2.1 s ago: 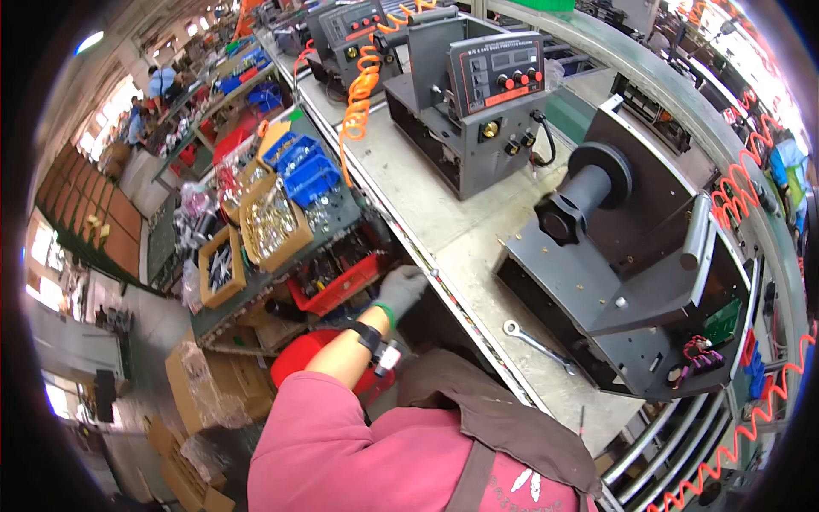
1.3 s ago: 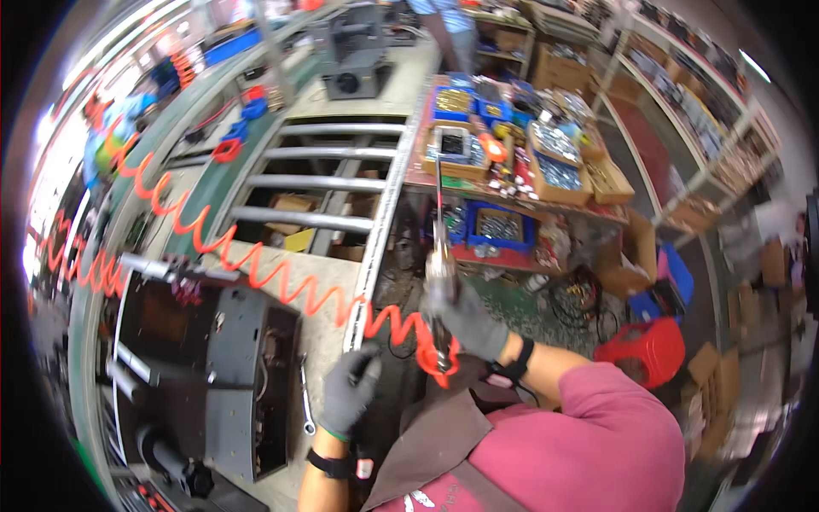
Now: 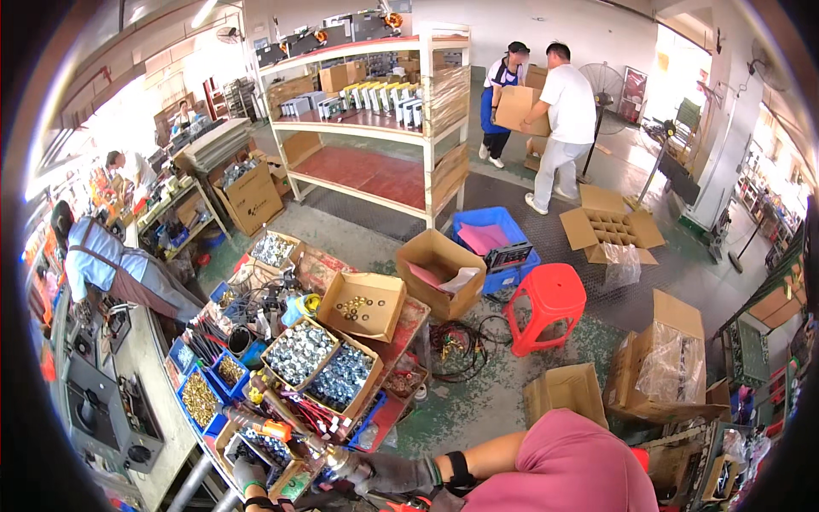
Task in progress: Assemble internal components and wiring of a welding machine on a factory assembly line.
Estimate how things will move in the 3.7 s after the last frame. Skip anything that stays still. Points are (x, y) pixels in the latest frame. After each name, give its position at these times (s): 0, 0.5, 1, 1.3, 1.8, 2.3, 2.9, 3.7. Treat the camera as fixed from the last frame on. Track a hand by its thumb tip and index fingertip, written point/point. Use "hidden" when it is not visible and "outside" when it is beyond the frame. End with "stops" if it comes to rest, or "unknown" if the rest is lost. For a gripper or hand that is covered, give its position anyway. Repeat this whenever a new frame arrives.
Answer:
pneumatic screwdriver with orange coiled hose: (343, 466) outside outside outside hidden hidden hidden hidden
left hand: (257, 464)/(249, 462) outside unknown
right hand: (359, 486)/(340, 469) outside outside unknown

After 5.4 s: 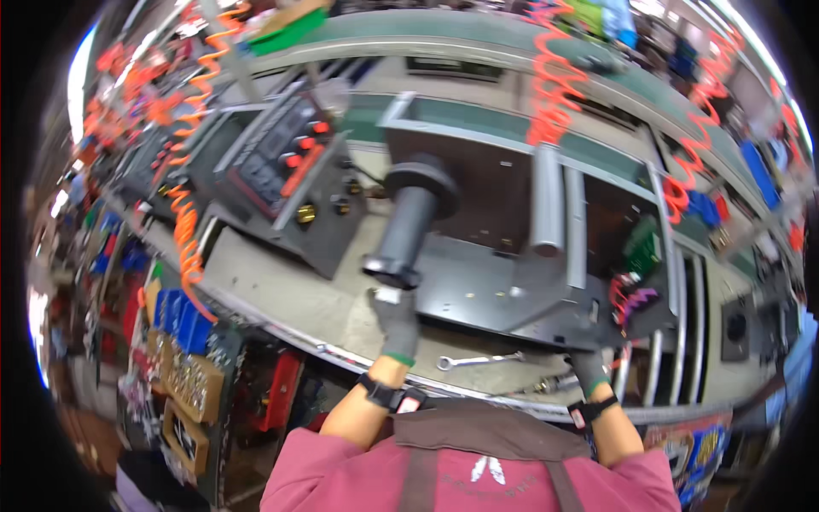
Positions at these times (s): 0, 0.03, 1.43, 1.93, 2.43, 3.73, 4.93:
open gray welding machine chassis with spool holder: (525, 250) (523, 243) (534, 243) (464, 232) (465, 228) (471, 244) (471, 244)
left hand: (407, 280)/(378, 279) (408, 276)/(375, 275) (189, 156)/(182, 156) (235, 115)/(234, 112) (165, 158)/(174, 144) (374, 404)/(371, 395) outside
right hand: (567, 340)/(567, 336) (567, 339)/(565, 336) (566, 347)/(564, 342) (521, 350)/(521, 346) (517, 337)/(524, 334) (441, 351)/(440, 336) outside

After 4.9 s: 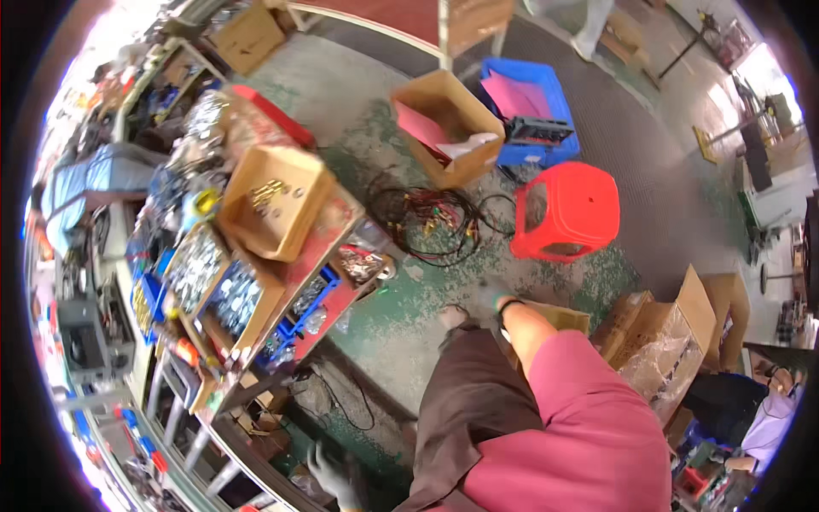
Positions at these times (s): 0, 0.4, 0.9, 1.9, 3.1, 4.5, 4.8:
black cable with brass connector: hidden hidden (472, 232) (353, 407) outside outside outside
left hand: (342, 450)/(319, 443) (338, 260)/(325, 230) (337, 266)/(324, 234) (364, 442)/(352, 418) outside outside outside
right hand: (481, 291)/(484, 292) (476, 256)/(480, 253) (472, 243)/(476, 237) (371, 410)/(360, 409) outside outside outside

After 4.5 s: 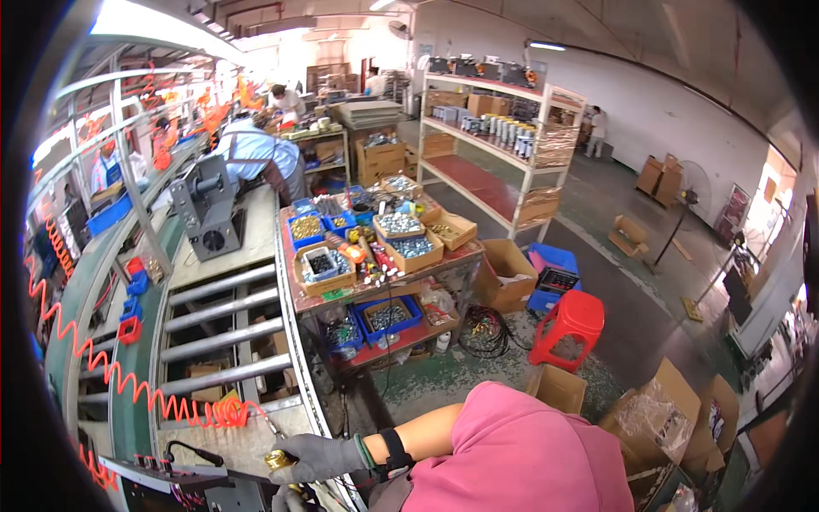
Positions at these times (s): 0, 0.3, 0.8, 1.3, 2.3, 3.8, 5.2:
black cable with brass connector: (278, 461) (276, 455) (275, 453) (277, 451) (270, 461) (273, 457) outside
left hand: (291, 494)/(297, 490) (284, 480)/(300, 484) (281, 478)/(307, 487) (284, 474)/(308, 486) (276, 481)/(303, 496) (282, 481)/(300, 481) outside
right hand: (276, 479)/(283, 469) (279, 472)/(281, 464) (276, 467)/(281, 461) (278, 465)/(286, 459) (270, 473)/(274, 466) (276, 467)/(277, 460) outside

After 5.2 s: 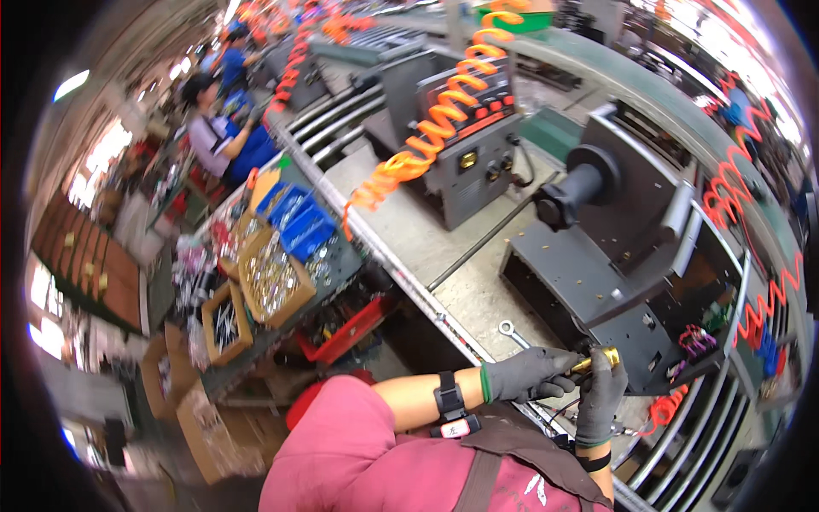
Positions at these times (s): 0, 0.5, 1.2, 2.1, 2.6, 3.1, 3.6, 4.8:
black cable with brass connector: (599, 360) (568, 319) (544, 320) (584, 327) (594, 336) (599, 344) stops
left hand: (574, 351)/(583, 363) (535, 321)/(556, 322) (508, 325)/(530, 324) (557, 317)/(566, 337) (563, 327)/(570, 338) (573, 333)/(578, 342) stops
right hand: (597, 354)/(590, 355) (567, 312)/(556, 317) (538, 318)/(534, 316) (578, 321)/(579, 320) (587, 328)/(589, 328) (591, 335)/(598, 337) stops

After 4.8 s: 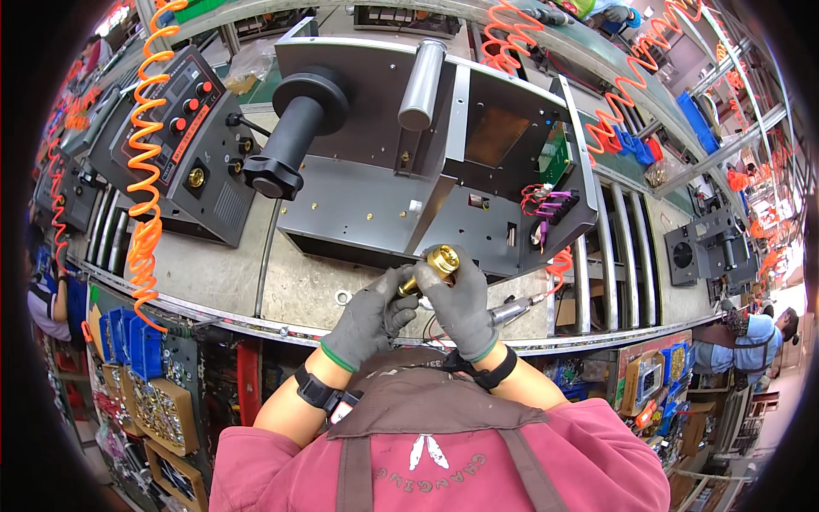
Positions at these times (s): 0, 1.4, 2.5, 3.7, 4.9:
black cable with brass connector: (435, 266) (395, 284) (432, 294) (713, 366) (682, 391)
left hand: (392, 271)/(416, 273) (238, 344)/(241, 336) (333, 259)/(342, 242) (472, 333)/(479, 322) (482, 196)/(499, 175)
right hand: (418, 268)/(429, 259) (394, 275)/(387, 274) (432, 290)/(428, 287) (729, 385)/(727, 351) (694, 407)/(688, 374)

